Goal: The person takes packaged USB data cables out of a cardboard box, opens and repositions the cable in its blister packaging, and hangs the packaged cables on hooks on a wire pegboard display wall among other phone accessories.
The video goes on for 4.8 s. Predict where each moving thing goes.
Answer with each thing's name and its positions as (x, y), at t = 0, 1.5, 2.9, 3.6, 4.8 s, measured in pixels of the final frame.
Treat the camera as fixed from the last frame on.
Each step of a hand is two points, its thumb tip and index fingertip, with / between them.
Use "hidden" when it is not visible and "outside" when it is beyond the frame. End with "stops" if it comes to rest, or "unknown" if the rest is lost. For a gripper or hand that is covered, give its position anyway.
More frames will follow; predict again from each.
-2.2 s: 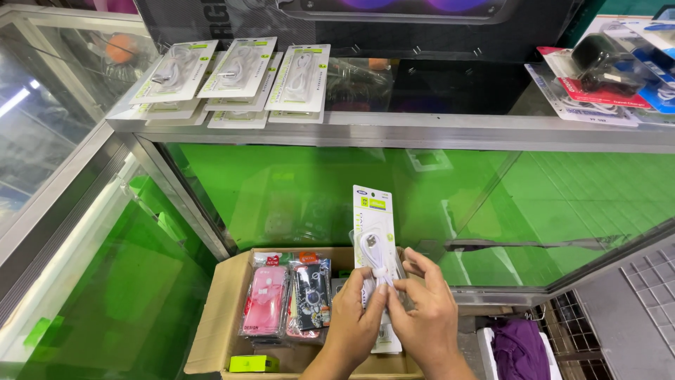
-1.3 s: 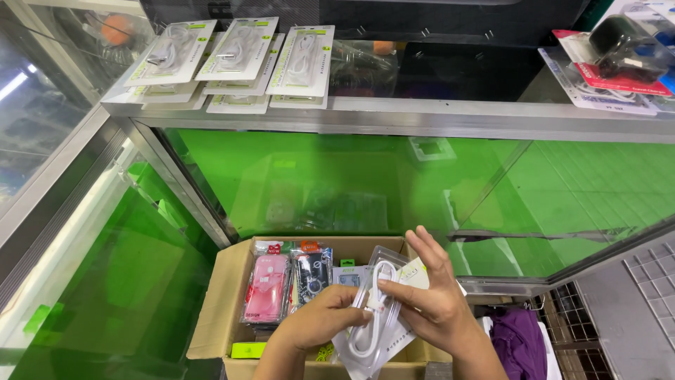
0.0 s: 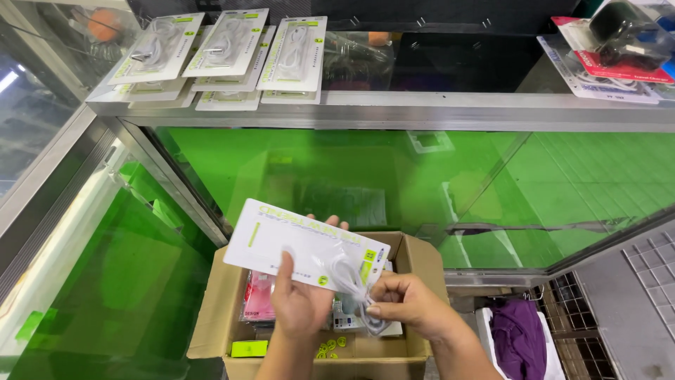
white USB cable blister pack: (311, 251) (310, 252) (403, 330) (399, 308) (319, 307)
left hand: (286, 249)/(314, 217) (275, 240)/(315, 219) (379, 349)/(387, 336) (394, 334)/(398, 323) (304, 346)/(305, 324)
right hand: (376, 306)/(378, 302) (380, 290)/(383, 253) (422, 281)/(430, 261) (394, 357)/(400, 335) (358, 364)/(356, 358)

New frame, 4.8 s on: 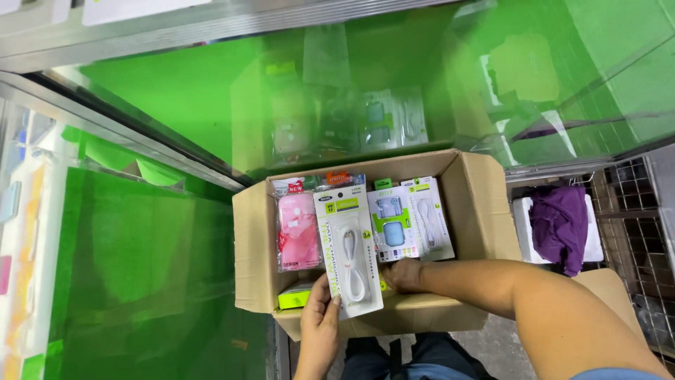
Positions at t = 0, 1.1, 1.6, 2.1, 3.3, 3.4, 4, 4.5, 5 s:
white USB cable blister pack: (348, 251) (416, 263) (435, 273) (493, 279) (526, 276) (543, 274) outside outside outside
small yellow-green hang tag: hidden (464, 186) (479, 197) (540, 215) (553, 209) (575, 208) outside outside outside
left hand: (340, 296)/(336, 272) (372, 285)/(377, 259) (385, 291)/(389, 267) (446, 296)/(448, 272) (488, 294)/(489, 275) (503, 292)/(505, 274) (634, 255)/(636, 237) outside outside
right hand: (392, 281)/(389, 274) (474, 184)/(461, 176) (494, 197)/(484, 187) (551, 217)/(538, 206) (566, 280)/(559, 257) (586, 281)/(578, 257) outside outside outside

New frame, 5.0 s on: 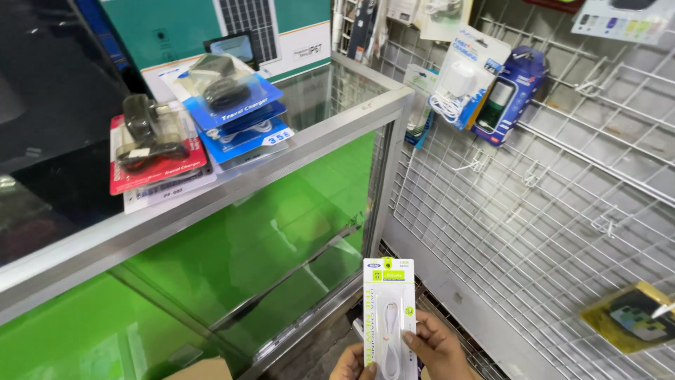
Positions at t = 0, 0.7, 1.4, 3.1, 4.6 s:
white USB cable blister pack: (389, 325) (452, 330) (471, 276) (549, 304) outside
small yellow-green hang tag: (388, 263) (464, 282) (488, 242) (574, 265) outside
left hand: (373, 360)/(372, 345) (423, 353)/(425, 335) (440, 291)/(445, 280) unknown
right hand: (407, 336)/(403, 314) (463, 356)/(467, 336) (475, 300)/(482, 295) (558, 367)/(558, 352) (619, 325)/(649, 318)

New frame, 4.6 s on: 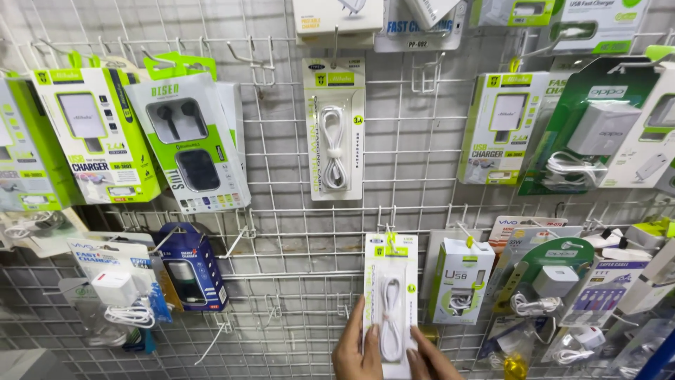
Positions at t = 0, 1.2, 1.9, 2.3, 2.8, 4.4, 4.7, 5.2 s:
white USB cable blister pack: (390, 306) (388, 253) stops
white USB cable blister pack: (335, 129) (335, 129) (350, 140) (336, 136) (330, 127) (294, 334) (306, 339) (333, 363)
small yellow-green hang tag: (391, 241) hidden hidden (392, 220) stops
left hand: (373, 329)/(360, 300) (337, 209)/(319, 179) (351, 188)/(348, 188) (312, 179)/(320, 169) (305, 185)/(314, 169) outside/(309, 377) outside outside
right hand: (410, 351)/(416, 331) (360, 211)/(374, 183) (358, 189)/(366, 174) (385, 40)/(374, 4) (380, 48)/(363, 13) outside/(330, 361) outside/(331, 361) (381, 329)/(371, 324)

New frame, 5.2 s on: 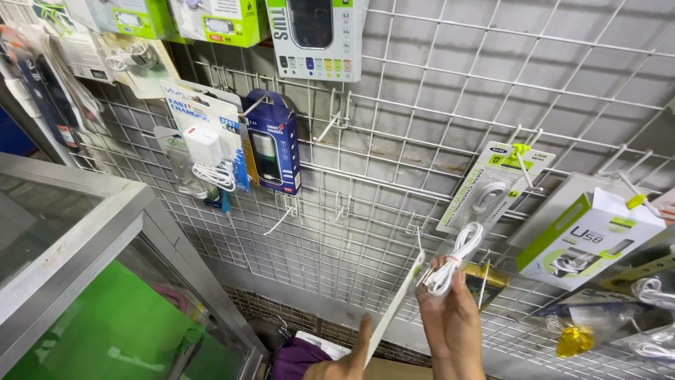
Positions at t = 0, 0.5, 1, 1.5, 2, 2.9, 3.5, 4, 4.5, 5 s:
white USB cable blister pack: (399, 301) (345, 294) (344, 294) (348, 290) (347, 305) (350, 298) (351, 331) (345, 351) (330, 352) (305, 304)
left hand: (362, 359)/(361, 323) (350, 339)/(343, 311) (349, 333)/(345, 312) (367, 346)/(349, 316) (334, 328)/(341, 327) (353, 341)/(348, 321) (333, 347)/(337, 347) (322, 352)/(328, 368) (292, 359)/(300, 373) (297, 325)/(297, 298)
right hand: (458, 276)/(446, 264) (390, 311)/(373, 276) (368, 317)/(370, 308) (362, 318)/(370, 299) (390, 298)/(377, 294) (359, 316)/(368, 311) (374, 336)/(358, 309) (362, 339)/(357, 320) (397, 331)/(396, 324) (380, 304)/(377, 306)

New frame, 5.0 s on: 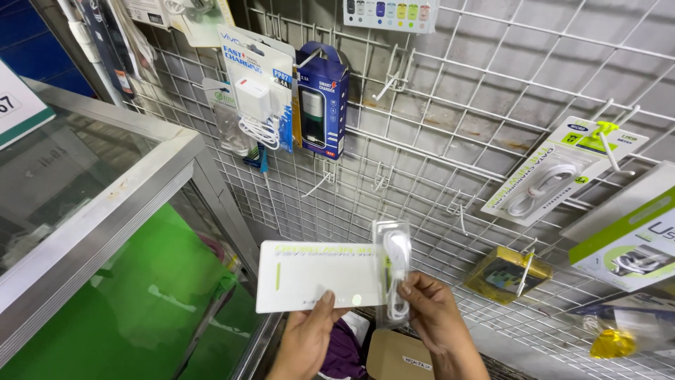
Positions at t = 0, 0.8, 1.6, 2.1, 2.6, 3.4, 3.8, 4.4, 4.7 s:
white USB cable blister pack: (332, 275) (297, 269) (303, 282) (300, 277) (298, 278) (308, 278) (303, 280) (293, 285) (313, 291)
left hand: (324, 296)/(325, 269) (295, 282)/(297, 269) (291, 290)/(303, 275) (289, 287)/(305, 265) (297, 282)/(328, 255) (300, 278)/(340, 262) (305, 281)/(337, 262) (294, 294)/(318, 260) (347, 307)/(342, 267)
right hand: (408, 285)/(404, 287) (409, 325)/(404, 288) (407, 330)/(396, 304) (393, 326)/(383, 301) (379, 331)/(375, 292) (385, 340)/(373, 296) (375, 330)/(376, 286) (381, 316)/(377, 301) (367, 310)/(369, 299)

